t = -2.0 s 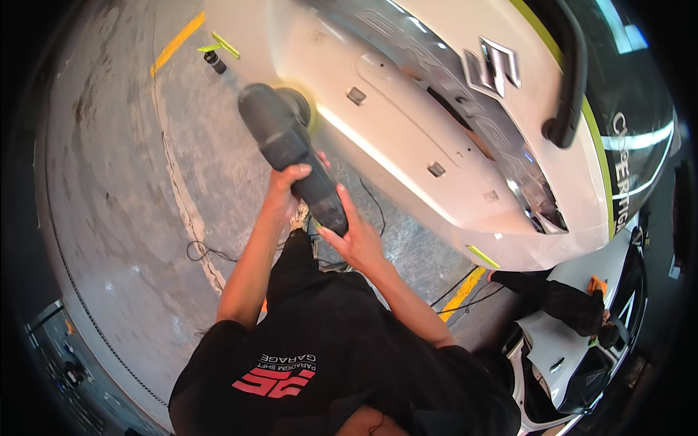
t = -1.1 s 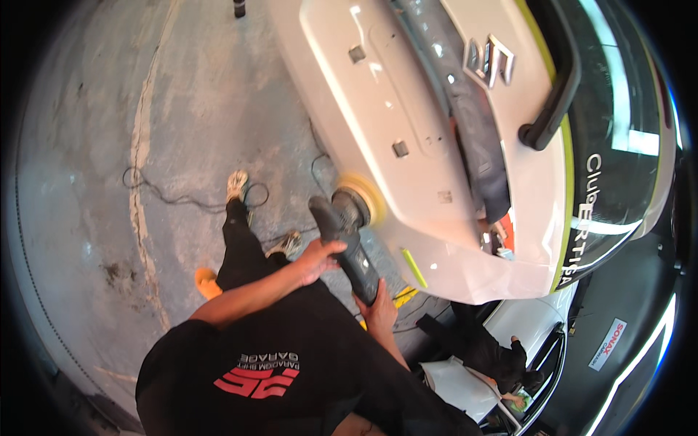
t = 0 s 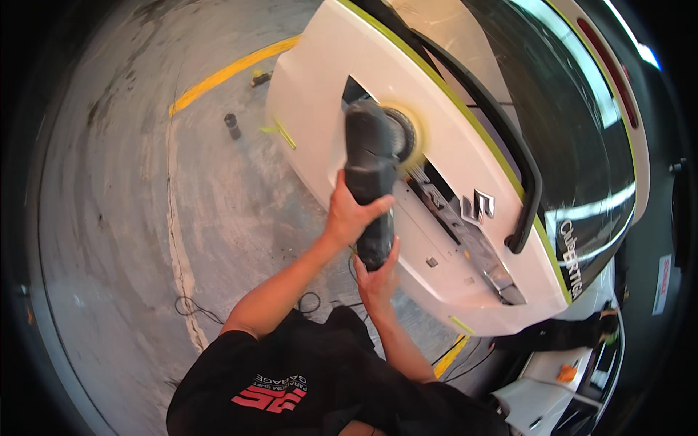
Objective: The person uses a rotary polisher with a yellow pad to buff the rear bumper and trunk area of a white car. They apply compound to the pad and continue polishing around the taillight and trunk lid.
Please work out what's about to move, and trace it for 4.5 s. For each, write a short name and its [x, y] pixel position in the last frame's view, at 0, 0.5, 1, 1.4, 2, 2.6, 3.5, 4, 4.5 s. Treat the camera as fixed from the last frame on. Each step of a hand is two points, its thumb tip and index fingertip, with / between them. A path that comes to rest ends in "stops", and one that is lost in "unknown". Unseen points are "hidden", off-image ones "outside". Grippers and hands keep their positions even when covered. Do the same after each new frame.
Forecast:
dark rotary polisher with yellow pad: [373, 174] [335, 185] [222, 216] [164, 180] [163, 147] [166, 148] [177, 148] [179, 171] [157, 202]
white car tailgate: [464, 196] [464, 196] [464, 196] [473, 190] [470, 193] [459, 181] [506, 226] [534, 290] [565, 395]
left hand: [390, 199]/[364, 170] [348, 204]/[336, 181] [191, 214]/[215, 206] [140, 166]/[163, 162] [140, 131]/[163, 129] [148, 140]/[168, 140] [161, 124]/[184, 128] [197, 145]/[228, 144] [169, 176]/[202, 172]
right hand: [353, 259]/[400, 236] [339, 268]/[385, 231] [435, 214]/[418, 203] [471, 229]/[458, 202] [466, 231]/[462, 210] [475, 232]/[470, 209] [478, 303]/[478, 291] [198, 238]/[242, 247] [103, 284]/[131, 346]

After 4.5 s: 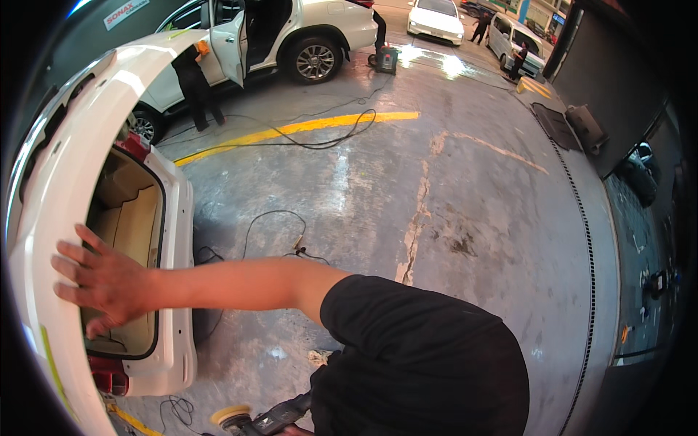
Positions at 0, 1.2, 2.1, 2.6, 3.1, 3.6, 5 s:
dark rotary polisher with yellow pad: [267, 420] outside outside outside outside outside outside
black compound bottle with purple label: [255, 431] [255, 431] [255, 431] [271, 420] outside outside hidden
left hand: [216, 417]/[210, 399] outside outside outside outside outside outside
right hand: [97, 342]/[67, 288] outside [247, 421]/[251, 410] [279, 423]/[283, 417] outside outside unknown

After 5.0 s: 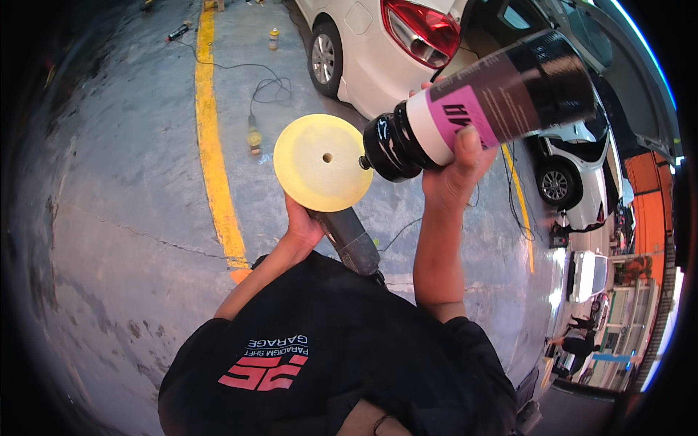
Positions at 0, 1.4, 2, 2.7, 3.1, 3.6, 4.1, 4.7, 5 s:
dark rotary polisher with yellow pad: [336, 205] [329, 208] [313, 198] [254, 182] [258, 220] [257, 224] [271, 155] [370, 88] [360, 100]
black compound bottle with purple label: [480, 107] [376, 34] [415, 92] [323, 141] [275, 181] [268, 183] [266, 170] stops
left hand: [288, 174]/[319, 167] [276, 174]/[314, 165] [262, 165]/[299, 156] [238, 170]/[251, 162] [252, 219]/[258, 211] [250, 224]/[256, 216] [243, 150]/[254, 150] [368, 79]/[350, 86] [357, 94]/[348, 102]
right hand: [466, 126]/[471, 85] [362, 32]/[375, 13] [433, 88]/[417, 66] [326, 132]/[319, 142] [271, 176]/[271, 184] [272, 174]/[276, 188] [311, 183]/[315, 173] [398, 115]/[395, 116] [382, 118]/[383, 120]

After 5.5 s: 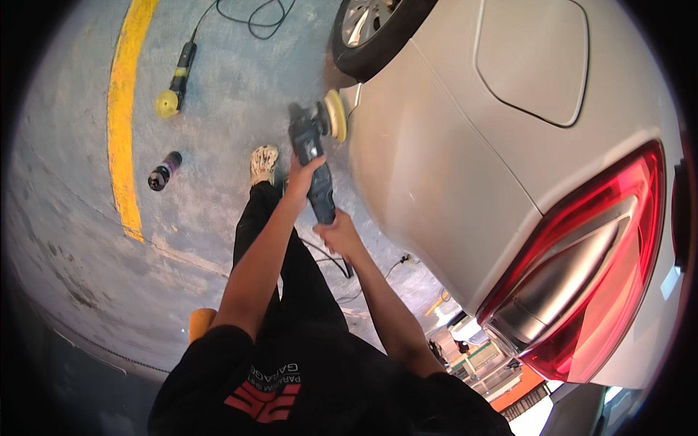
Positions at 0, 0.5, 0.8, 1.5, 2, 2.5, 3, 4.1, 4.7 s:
dark rotary polisher with yellow pad: [312, 153] [322, 201] [338, 225] [346, 271] [335, 214] [334, 122] [362, 151] [416, 245] [460, 196]
left hand: [324, 156]/[312, 147] [339, 216]/[314, 195] [364, 258]/[312, 224] [373, 289]/[326, 275] [352, 247]/[312, 215] [350, 154]/[301, 119] [368, 206]/[316, 147] [418, 320]/[384, 256] [457, 307]/[451, 210]
right hand: [316, 226]/[324, 222] [322, 287]/[333, 279] [339, 317]/[349, 290] [368, 324]/[372, 322] [328, 286]/[333, 291] [309, 206]/[312, 213] [319, 248]/[325, 254] [350, 318]/[358, 293] [350, 299]/[358, 276]

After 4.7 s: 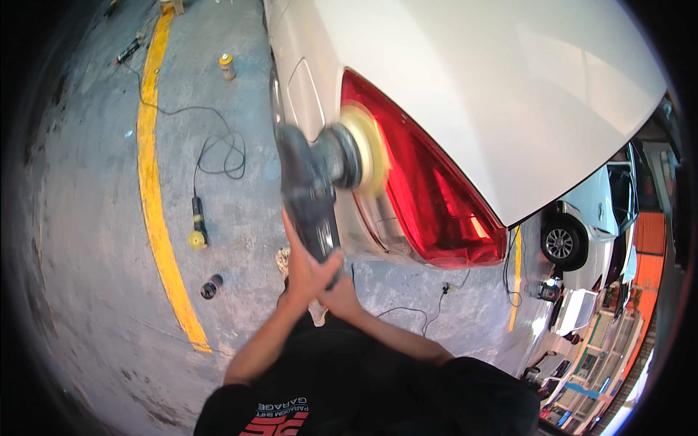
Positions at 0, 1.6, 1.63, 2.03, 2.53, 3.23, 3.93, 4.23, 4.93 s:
dark rotary polisher with yellow pad: [314, 196] [378, 257] [383, 264] [415, 271] [343, 261] [329, 258] [417, 287] [386, 285] [304, 219]
left hand: [339, 247]/[282, 201] [413, 313]/[376, 271] [419, 317]/[381, 279] [449, 314]/[414, 304] [375, 303]/[349, 275] [345, 276]/[336, 257] [451, 300]/[429, 293] [413, 296]/[397, 290] [317, 231]/[310, 222]
right hand: [307, 284]/[316, 274] [371, 353]/[373, 344] [377, 356]/[378, 344] [420, 337]/[414, 324] [358, 340]/[363, 333] [348, 327]/[354, 321] [458, 320]/[460, 311] [427, 320]/[433, 316] [316, 283]/[326, 287]

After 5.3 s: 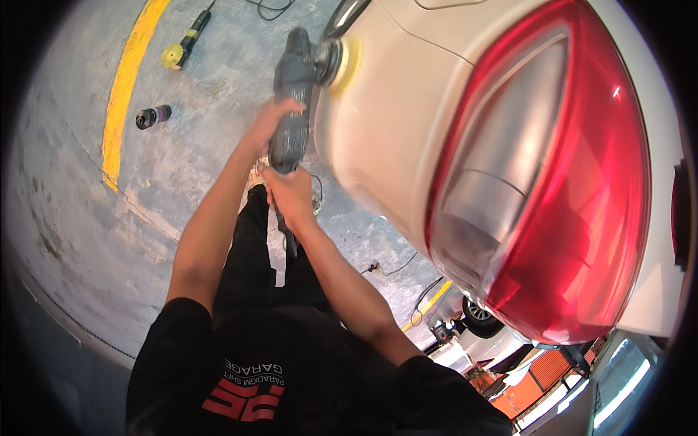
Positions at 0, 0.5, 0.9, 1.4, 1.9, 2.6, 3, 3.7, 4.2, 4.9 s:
dark rotary polisher with yellow pad: [297, 93] [286, 88] [283, 124] [281, 142] [286, 180] [297, 201] [295, 136] [301, 190] [302, 69] [323, 127]
left hand: [300, 105]/[300, 108] [293, 97]/[296, 102] [287, 126]/[293, 136] [286, 144]/[291, 152] [290, 188]/[294, 188] [303, 222]/[300, 208] [302, 161]/[298, 144] [311, 225]/[300, 196] [312, 88]/[310, 81] [326, 176]/[324, 145]
right hand: [260, 169]/[269, 180] [258, 148]/[265, 160] [261, 173]/[267, 178] [261, 190]/[267, 197] [273, 242]/[282, 243] [289, 272]/[299, 269] [275, 219]/[283, 221] [283, 271]/[292, 272] [263, 153]/[273, 160] [278, 230]/[285, 234]

